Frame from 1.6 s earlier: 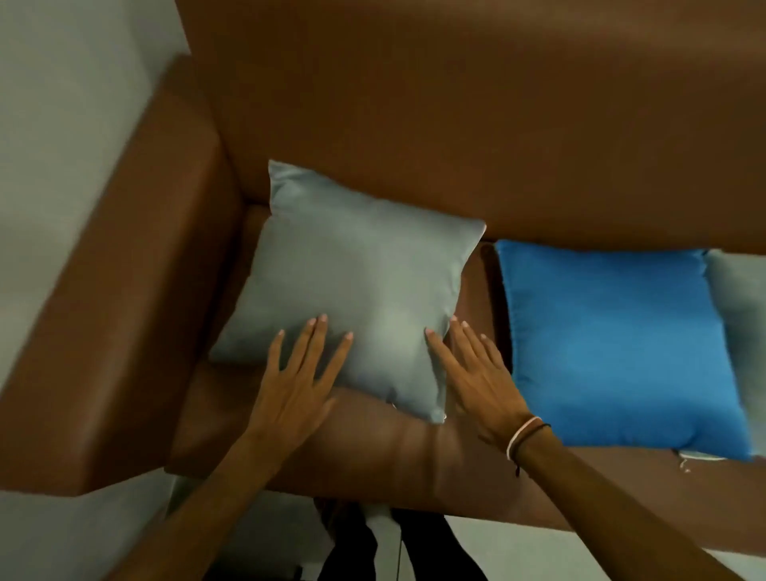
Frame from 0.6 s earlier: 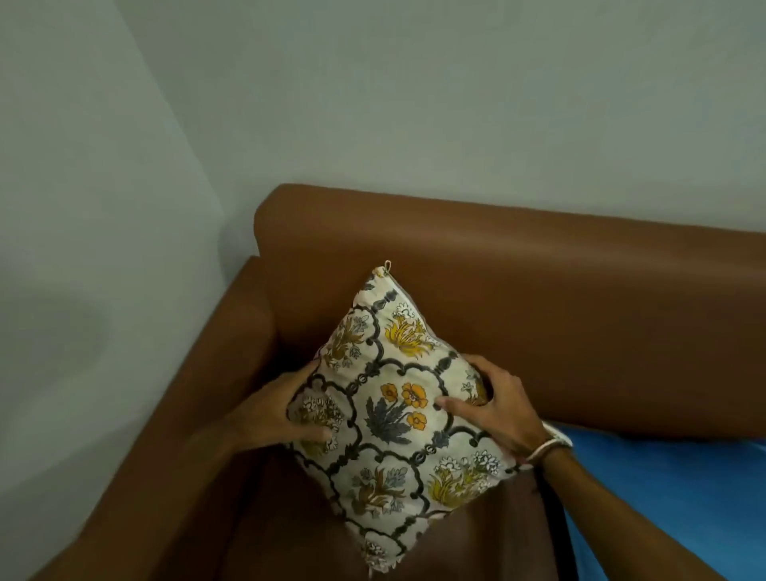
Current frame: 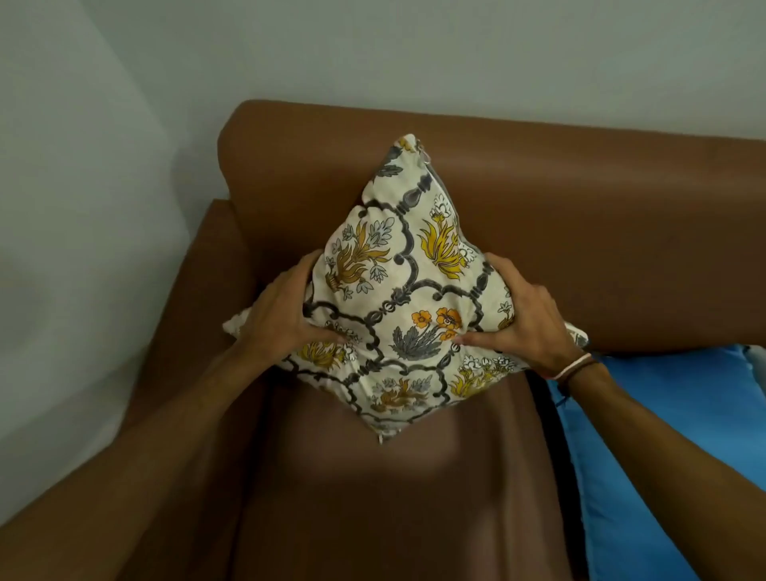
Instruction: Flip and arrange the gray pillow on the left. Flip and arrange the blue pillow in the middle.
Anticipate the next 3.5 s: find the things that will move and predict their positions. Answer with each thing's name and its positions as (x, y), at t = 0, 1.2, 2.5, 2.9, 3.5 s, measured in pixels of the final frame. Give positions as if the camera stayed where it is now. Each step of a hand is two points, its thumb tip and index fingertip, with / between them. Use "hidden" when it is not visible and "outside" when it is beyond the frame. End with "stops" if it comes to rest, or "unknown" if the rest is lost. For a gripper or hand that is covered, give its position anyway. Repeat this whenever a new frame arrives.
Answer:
gray and floral pillow: (401, 305) (307, 302) stops
blue patterned pillow: (670, 449) (695, 427) (689, 408) (636, 338) (608, 331)
left hand: (355, 346)/(329, 254) (730, 513)/(695, 453) (610, 474)/(636, 381) (561, 408)/(598, 305) outside/(753, 464)
right hand: (450, 342)/(475, 255) outside outside (728, 399)/outside outside

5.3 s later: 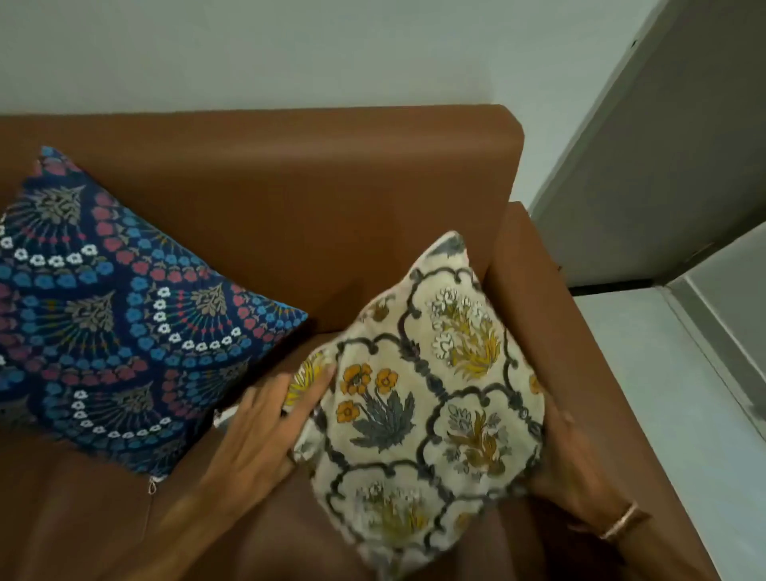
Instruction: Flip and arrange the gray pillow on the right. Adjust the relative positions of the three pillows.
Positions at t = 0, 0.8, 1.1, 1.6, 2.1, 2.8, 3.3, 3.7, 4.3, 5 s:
blue patterned pillow: (102, 317) (102, 317) (102, 317) (84, 321) (76, 323) (108, 306) (134, 315) (131, 304) (129, 302) (107, 297)
gray and floral pillow: (419, 407) (432, 265) (434, 272) (429, 270) (433, 275) (444, 282) (403, 305) stops
left hand: (301, 462)/(320, 362) (384, 340)/(357, 236) (368, 349)/(368, 248) (259, 363)/(256, 263) (212, 367)/(218, 307) (245, 355)/(260, 274) outside outside outside/(6, 286) outside
right hand: (489, 480)/(516, 367) (458, 346)/(497, 249) (456, 344)/(493, 248) (374, 372)/(394, 274) (324, 339)/(328, 276) (317, 347)/(323, 267) (239, 358)/(235, 266) (224, 353)/(242, 270) (298, 325)/(288, 272) (126, 349)/(160, 258)

